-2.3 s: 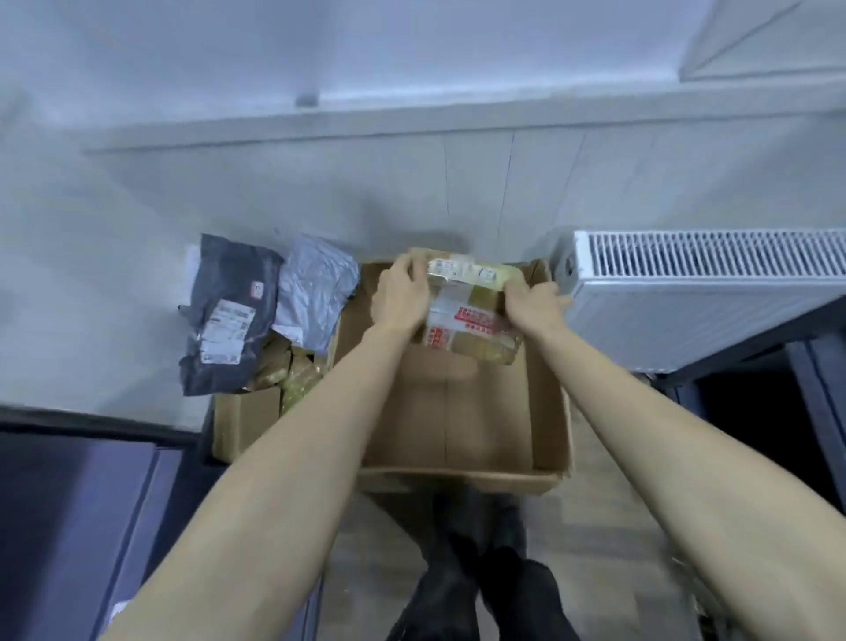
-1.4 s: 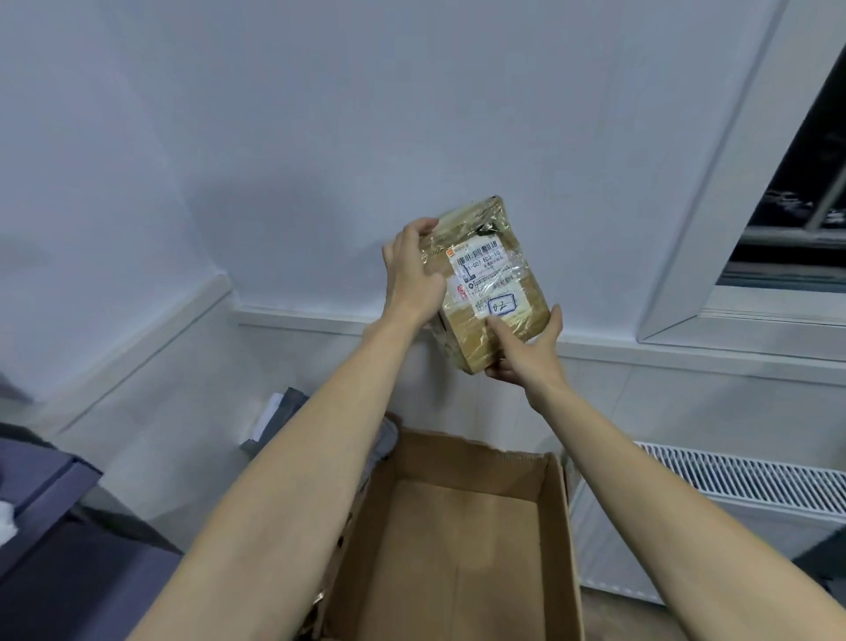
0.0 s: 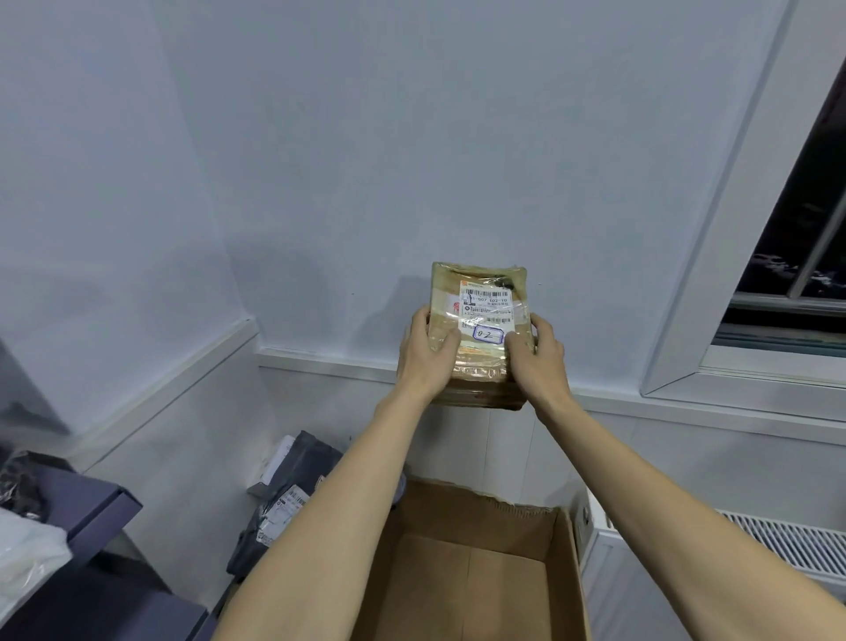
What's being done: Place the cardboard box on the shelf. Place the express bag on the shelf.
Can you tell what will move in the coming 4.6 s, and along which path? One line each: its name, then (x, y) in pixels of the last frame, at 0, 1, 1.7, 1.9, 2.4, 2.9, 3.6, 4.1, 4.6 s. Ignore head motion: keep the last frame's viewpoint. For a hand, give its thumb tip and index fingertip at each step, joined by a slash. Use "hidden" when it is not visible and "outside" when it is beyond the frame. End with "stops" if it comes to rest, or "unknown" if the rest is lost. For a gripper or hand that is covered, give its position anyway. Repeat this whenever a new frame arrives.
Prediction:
tape-wrapped cardboard box with red print: (478, 333) outside hidden hidden hidden hidden hidden hidden hidden
left hand: (456, 331)/(439, 310) outside unknown
right hand: (511, 334)/(523, 312) (94, 252)/(123, 224) unknown

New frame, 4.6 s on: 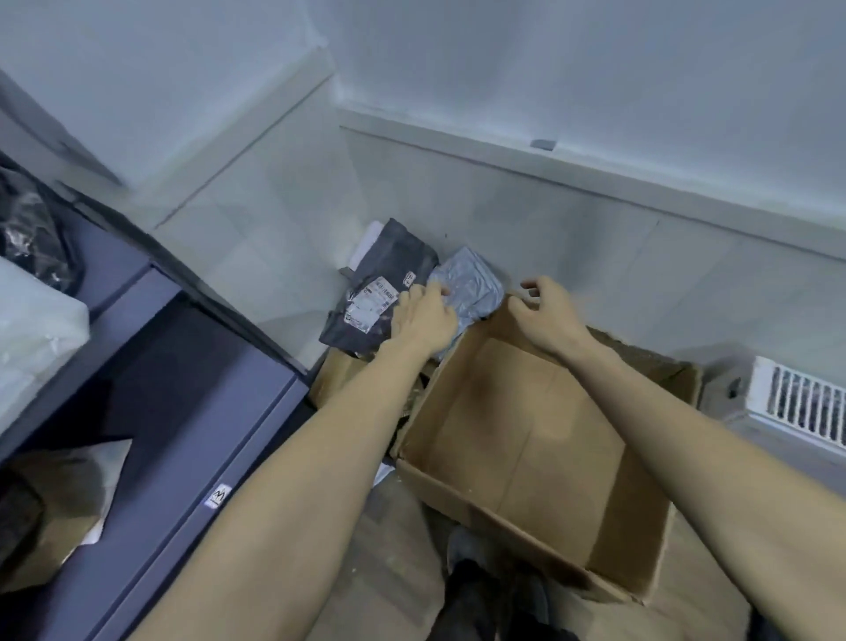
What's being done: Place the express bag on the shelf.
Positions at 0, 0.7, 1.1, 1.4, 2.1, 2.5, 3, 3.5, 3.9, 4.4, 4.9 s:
crinkled silver-gray express bag: (467, 287) (459, 289) (454, 289) (459, 283) (451, 160) (439, 107) outside hidden hidden hidden hidden
left hand: (443, 305)/(443, 290) (473, 300)/(470, 292) (476, 314)/(455, 284) (465, 268)/(456, 263) (399, 94)/(366, 61) outside outside unknown
right hand: (511, 298)/(525, 288) (490, 309)/(506, 304) (480, 296)/(487, 295) (479, 265)/(482, 270) (498, 107)/(519, 101) (494, 41)/(536, 15) outside unknown

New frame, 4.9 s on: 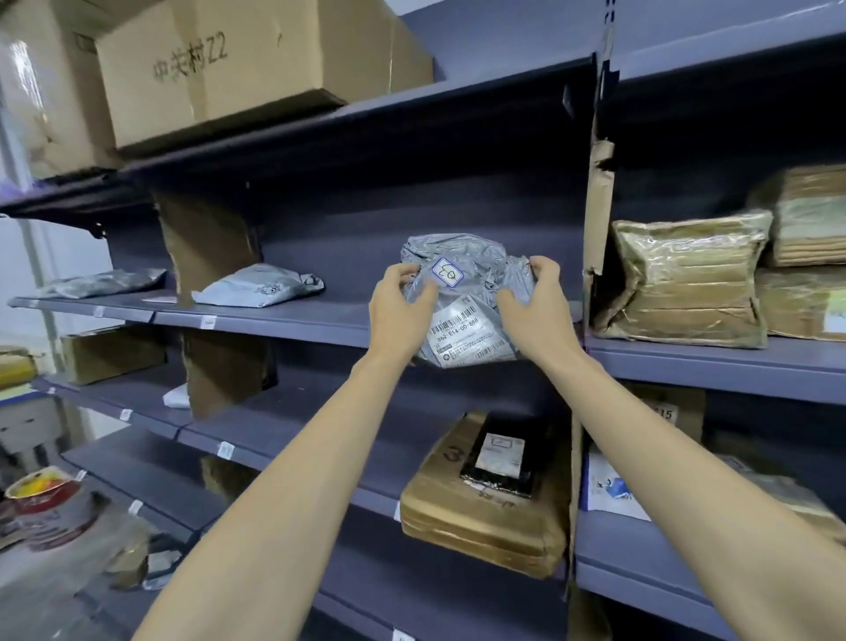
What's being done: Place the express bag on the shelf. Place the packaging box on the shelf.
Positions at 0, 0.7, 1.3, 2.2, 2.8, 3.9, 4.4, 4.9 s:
left hand: (435, 279)/(419, 267) (485, 286)/(475, 276) (494, 300)/(479, 285) (563, 311)/(576, 304) outside unknown
right hand: (505, 289)/(528, 261) (534, 287)/(555, 280) (503, 296)/(540, 288) (595, 339)/(605, 339) unknown

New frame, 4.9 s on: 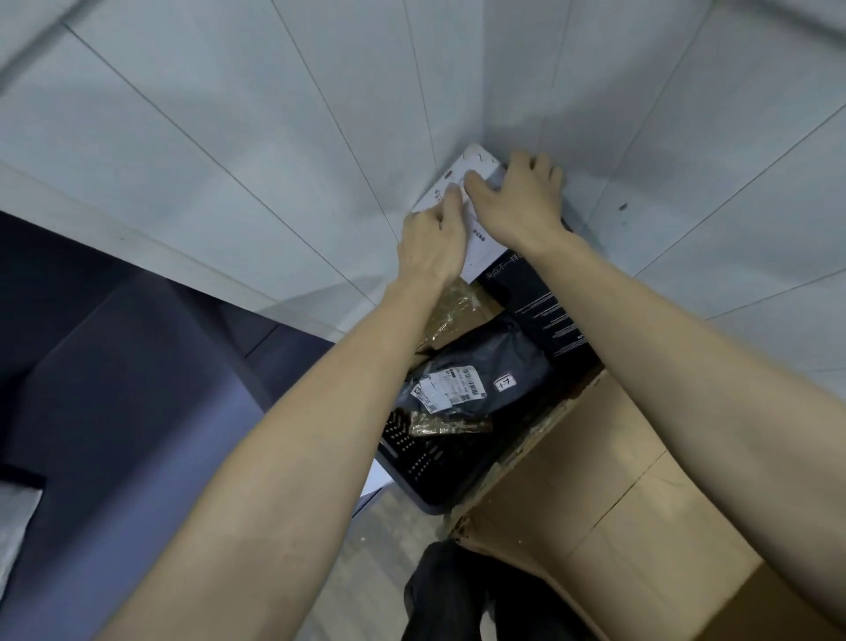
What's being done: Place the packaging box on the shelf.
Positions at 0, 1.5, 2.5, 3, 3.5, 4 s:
small white packaging box with colored dots: (465, 211) hidden hidden hidden outside outside

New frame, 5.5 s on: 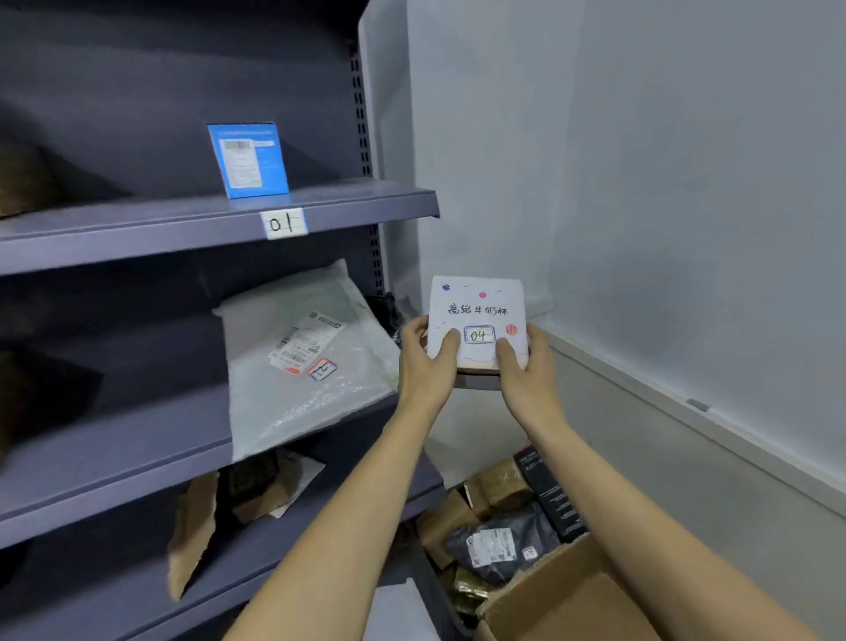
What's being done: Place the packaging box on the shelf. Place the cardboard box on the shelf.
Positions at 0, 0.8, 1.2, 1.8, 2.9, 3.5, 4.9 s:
small white packaging box with colored dots: (477, 328) outside hidden hidden hidden hidden hidden
left hand: (456, 334)/(435, 318) outside unknown
right hand: (502, 338)/(510, 319) outside unknown

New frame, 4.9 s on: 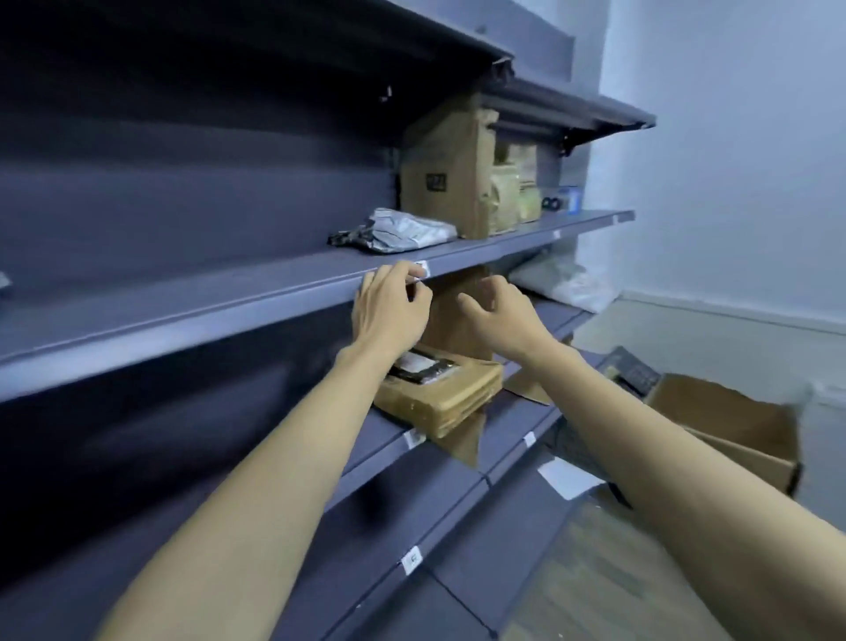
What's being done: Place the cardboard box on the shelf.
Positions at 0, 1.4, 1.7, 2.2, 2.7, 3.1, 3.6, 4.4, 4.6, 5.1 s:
small brown cardboard box with white label: hidden hidden hidden (644, 332) (615, 364) (613, 374) (626, 344) (665, 276) (668, 267) (672, 264)
left hand: (419, 282)/(423, 273) (690, 287)/(686, 281) (683, 296)/(678, 292) (641, 319)/(635, 319) (613, 361)/(605, 359) (612, 364)/(603, 369) (621, 335)/(614, 340) (667, 274)/(645, 278) (671, 274)/(648, 269) (659, 269)/(651, 263)
right hand: (460, 293)/(478, 286) (711, 280)/(719, 284) (695, 290)/(701, 294) (656, 316)/(658, 322) (623, 365)/(625, 369) (615, 367)/(617, 378) (628, 344)/(630, 348) (676, 272)/(665, 280) (674, 264)/(663, 278) (686, 251)/(669, 268)

